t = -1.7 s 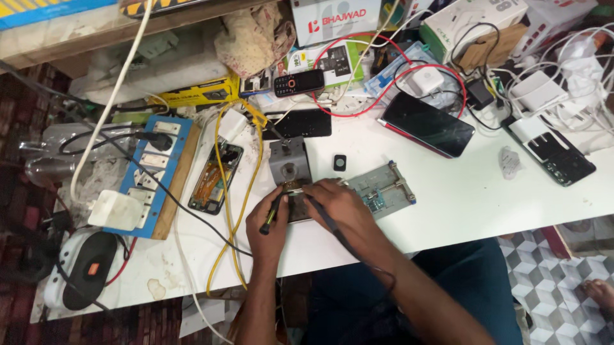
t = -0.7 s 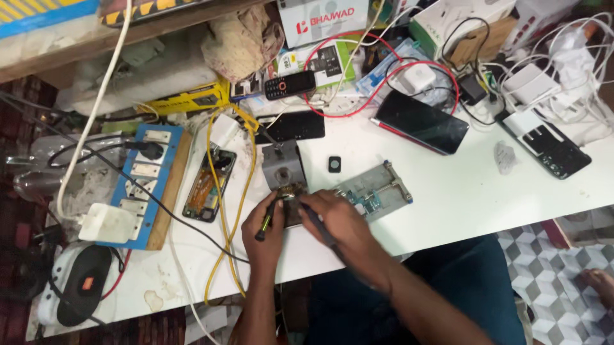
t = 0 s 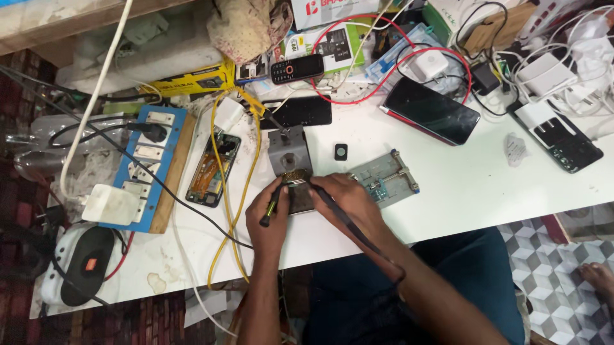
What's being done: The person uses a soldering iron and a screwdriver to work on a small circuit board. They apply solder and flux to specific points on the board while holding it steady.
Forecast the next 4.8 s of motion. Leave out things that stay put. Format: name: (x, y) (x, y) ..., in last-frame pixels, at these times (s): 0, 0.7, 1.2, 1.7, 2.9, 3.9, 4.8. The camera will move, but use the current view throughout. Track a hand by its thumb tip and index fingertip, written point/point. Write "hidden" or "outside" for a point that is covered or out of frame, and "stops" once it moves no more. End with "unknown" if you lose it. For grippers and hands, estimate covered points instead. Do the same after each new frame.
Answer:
black and grey soldering iron: (342, 215) (438, 213) (456, 224) (401, 231) (350, 225) stops
right hand: (309, 198)/(309, 182) (443, 206)/(418, 201) (464, 216)/(441, 212) (371, 222)/(362, 209) (324, 213)/(323, 195) (321, 207)/(318, 190) (323, 213)/(319, 193)

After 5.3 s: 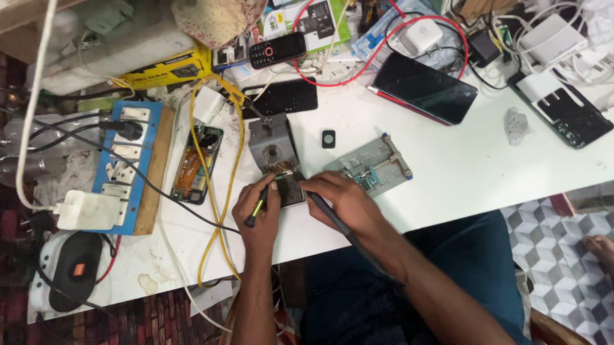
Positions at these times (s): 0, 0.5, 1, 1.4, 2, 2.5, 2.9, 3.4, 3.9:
black and grey soldering iron: (336, 219) (436, 209) (479, 220) (487, 223) (494, 204) (473, 193) (460, 179) (446, 193) (440, 207)
green and black screwdriver: (259, 204) (254, 208) (250, 216) (249, 219) (310, 228) (329, 223) (338, 225) stops
left hand: (273, 184)/(271, 173) (270, 188)/(267, 176) (262, 194)/(260, 185) (260, 195)/(257, 185) (330, 209)/(323, 201) (352, 208)/(345, 200) (356, 210)/(350, 200) stops
right hand: (308, 201)/(302, 182) (435, 207)/(417, 199) (493, 218)/(467, 210) (501, 220)/(475, 211) (479, 204)/(478, 191) (447, 189)/(450, 179) (429, 176)/(433, 166) (413, 190)/(417, 183) (413, 206)/(415, 192)

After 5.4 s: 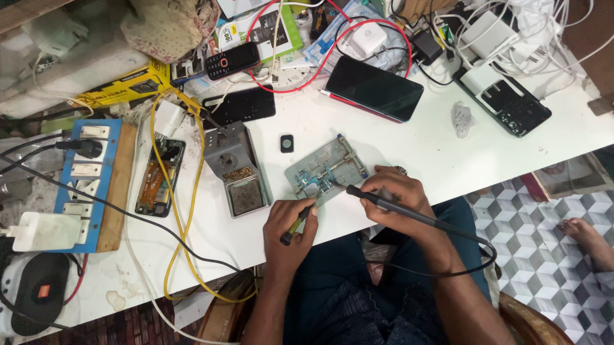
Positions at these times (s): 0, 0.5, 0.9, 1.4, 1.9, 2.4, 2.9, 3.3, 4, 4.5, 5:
black and grey soldering iron: (390, 205) (389, 206) (388, 208) (387, 209) (389, 210) (389, 212) (389, 213) (389, 212) (389, 213) (389, 211) (409, 181)
right hand: (361, 203)/(364, 193) (361, 203)/(366, 194) (360, 208)/(364, 199) (359, 210)/(363, 200) (360, 211)/(364, 201) (360, 212)/(365, 201) (359, 211)/(365, 201) (360, 210)/(364, 201) (360, 210)/(365, 201) (363, 210)/(367, 200) (387, 174)/(390, 169)

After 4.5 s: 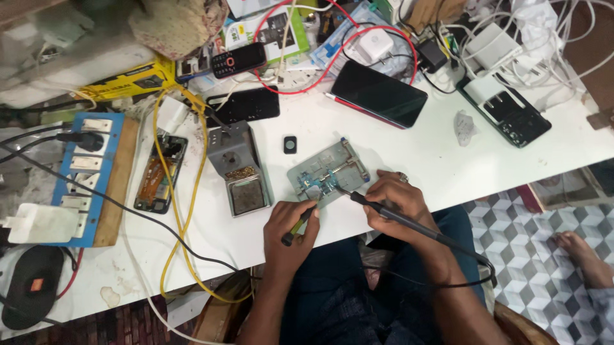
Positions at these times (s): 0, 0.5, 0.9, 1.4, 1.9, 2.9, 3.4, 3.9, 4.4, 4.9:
black and grey soldering iron: (391, 215) (411, 185) (405, 191) (401, 203) (394, 208) (417, 189) (421, 177) (417, 177) (414, 175) (410, 180)
left hand: (316, 211)/(313, 202) (315, 211)/(313, 200) (319, 210)/(316, 201) (318, 209)/(315, 200) (317, 208)/(314, 199) (317, 210)/(313, 199) (314, 207)/(311, 197) (310, 203)/(309, 189) stops
right hand: (365, 213)/(370, 203) (390, 177)/(392, 173) (387, 186)/(389, 179) (378, 196)/(381, 189) (369, 201)/(372, 193) (396, 178)/(399, 171) (402, 168)/(404, 161) (401, 166)/(403, 160) (397, 168)/(402, 162) (394, 173)/(396, 165)

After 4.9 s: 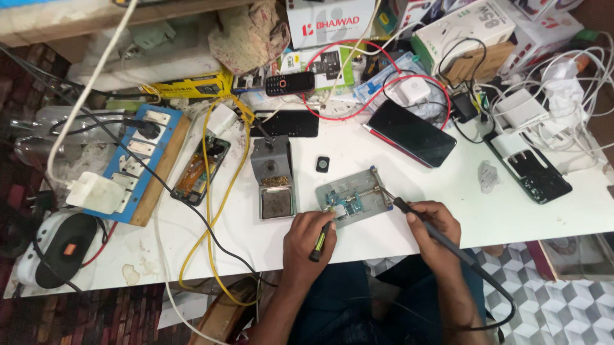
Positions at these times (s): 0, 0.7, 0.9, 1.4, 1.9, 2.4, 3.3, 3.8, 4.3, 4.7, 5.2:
green and black screwdriver: (320, 240) (318, 229) (319, 227) (312, 231) (333, 222) (334, 219) (307, 232) (305, 222) (305, 219) (306, 213) (305, 211)
left hand: (333, 227)/(332, 215) (328, 219)/(328, 204) (327, 220)/(324, 203) (327, 236)/(313, 209) (337, 246)/(325, 220) (371, 254)/(368, 233) (315, 244)/(311, 229) (315, 244)/(315, 237) (326, 246)/(322, 230) (325, 246)/(321, 226) (325, 245)/(320, 224)
right hand: (411, 216)/(414, 209) (418, 206)/(420, 199) (419, 207)/(420, 200) (415, 207)/(418, 200) (416, 210)/(420, 202) (416, 210)/(419, 203) (413, 211)/(415, 203) stops

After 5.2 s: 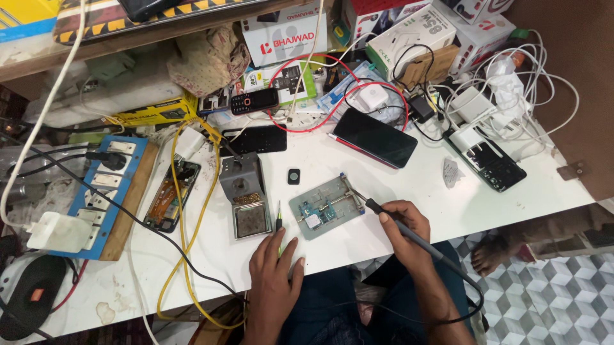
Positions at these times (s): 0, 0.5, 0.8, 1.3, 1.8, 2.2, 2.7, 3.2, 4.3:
black and grey soldering iron: (401, 227) (400, 229) (401, 228) (414, 228) (411, 227) (405, 224) (405, 226) (401, 234) (365, 259)
small white flux jar: hidden hidden hidden hidden (613, 158) (613, 158) (512, 247) (301, 217) (300, 225)
left hand: (302, 261)/(294, 240) (299, 263)/(292, 243) (314, 266)/(313, 255) outside (575, 333)/(584, 305) (512, 251)/(514, 197) (524, 277)/(501, 226) (304, 225)/(290, 205) (297, 238)/(287, 214)
right hand: (382, 216)/(384, 209) (381, 216)/(382, 209) (381, 215)/(383, 208) (392, 212)/(392, 206) (391, 212)/(390, 206) (385, 213)/(387, 208) (385, 215)/(387, 212) (381, 223)/(385, 216) (334, 250)/(337, 238)

